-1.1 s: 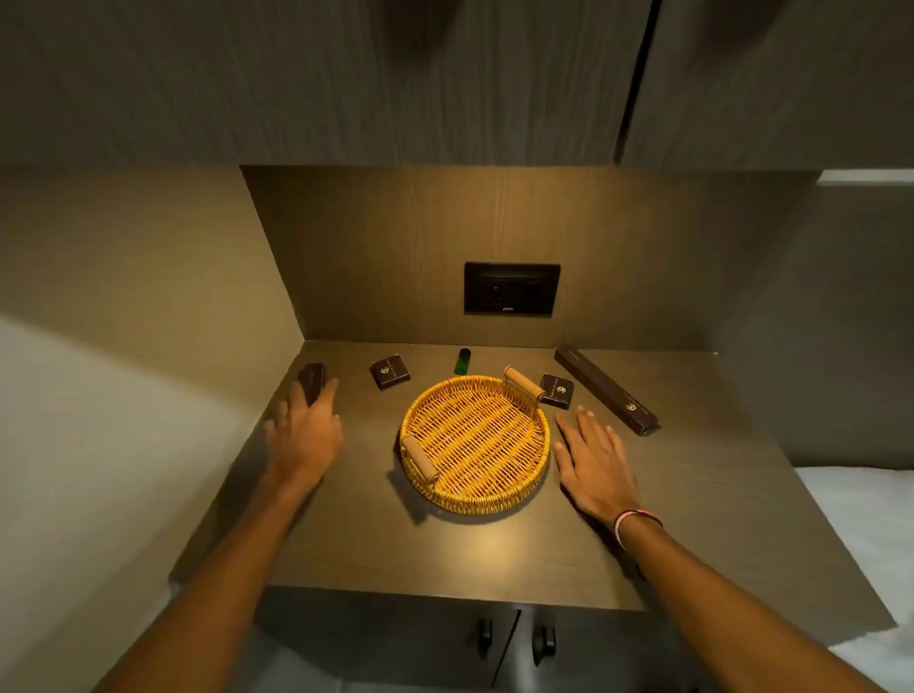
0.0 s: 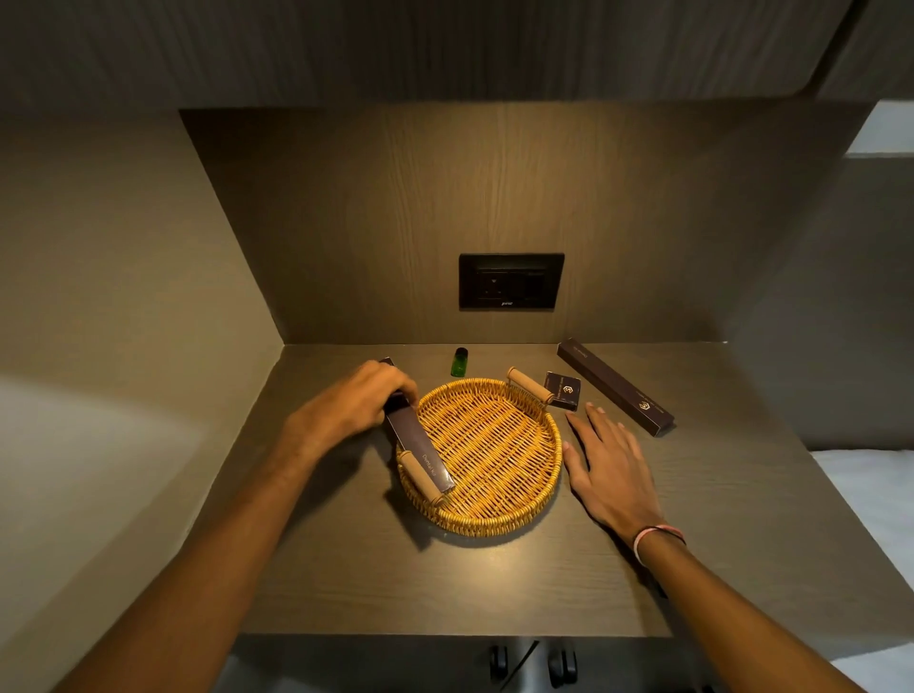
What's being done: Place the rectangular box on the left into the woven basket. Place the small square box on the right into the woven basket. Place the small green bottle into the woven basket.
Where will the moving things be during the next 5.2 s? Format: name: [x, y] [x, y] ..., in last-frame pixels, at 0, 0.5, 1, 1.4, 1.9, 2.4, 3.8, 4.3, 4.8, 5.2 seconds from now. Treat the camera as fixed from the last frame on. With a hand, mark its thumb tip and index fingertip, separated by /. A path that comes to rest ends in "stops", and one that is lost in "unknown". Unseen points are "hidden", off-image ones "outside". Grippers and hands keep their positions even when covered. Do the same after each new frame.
small square brown box: [563, 390] [563, 390] [563, 390] [562, 387] [493, 430] [509, 477] stops
small green bottle: [460, 361] [460, 361] [460, 361] [460, 361] [460, 361] [460, 361] [429, 404] stops
small square brown box: [380, 373] [380, 373] [380, 373] [380, 373] [380, 373] [380, 373] [380, 373] [378, 371] [462, 405] [480, 445]
left hand: [388, 412]/[418, 393] [387, 421]/[419, 408] [349, 430]/[341, 410] stops
right hand: [566, 443]/[572, 412] [566, 443]/[573, 412] [567, 429]/[570, 403] [557, 410]/[552, 376] [508, 448]/[477, 412] [486, 410]/[467, 394] [424, 388]/[420, 361] [368, 382]/[382, 351] [458, 434]/[462, 388] [479, 411]/[495, 379]

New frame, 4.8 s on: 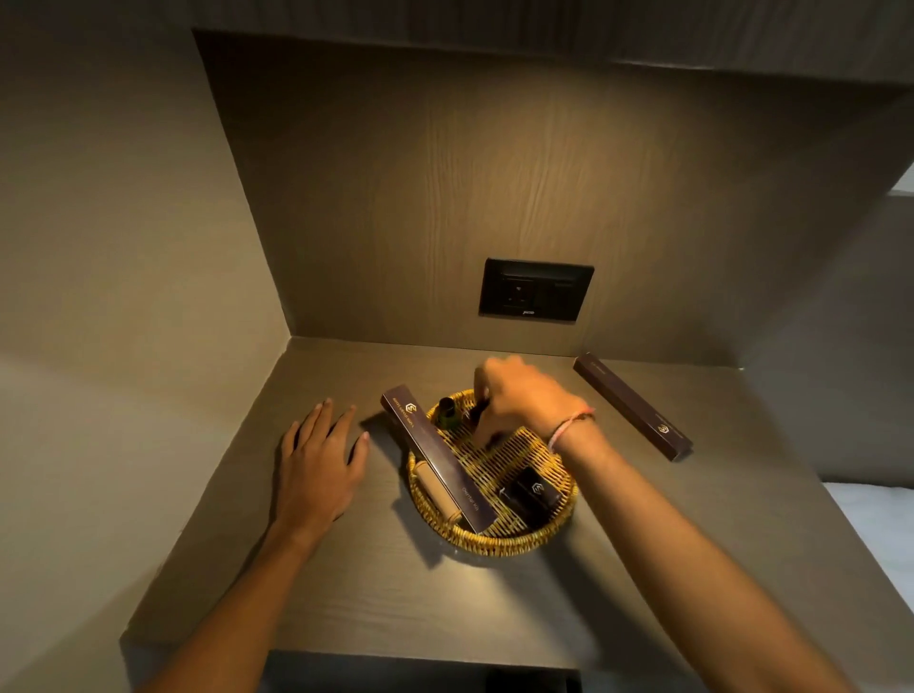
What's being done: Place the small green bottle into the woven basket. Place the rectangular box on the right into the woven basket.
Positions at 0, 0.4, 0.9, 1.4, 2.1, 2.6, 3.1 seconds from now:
long brown rectangular box: [438, 457] [438, 457] [438, 457] [438, 457] [438, 457] [438, 457] [458, 427]
small square brown box: [531, 494] [531, 494] [531, 494] [531, 494] [531, 494] [531, 494] [509, 513]
small green bottle: [448, 413] [448, 413] [448, 413] [448, 413] [448, 413] [448, 413] [502, 404]
small square brown box: [481, 416] [497, 459] [497, 459] [497, 459] [497, 459] [497, 459] [506, 464]
long brown rectangular box: [631, 406] [631, 406] [626, 390] [502, 369] [512, 416] [512, 416] [544, 437]
left hand: [360, 438]/[349, 412] [361, 437]/[348, 412] [362, 437]/[349, 412] [362, 436]/[350, 410] [359, 434]/[341, 414] [418, 432]/[404, 416] [441, 399]/[446, 387]
right hand: [478, 446]/[482, 398] [500, 423]/[517, 390] [625, 397]/[624, 368] [501, 389]/[507, 347] [533, 350]/[528, 338] [542, 385]/[522, 380] [584, 414]/[567, 404]

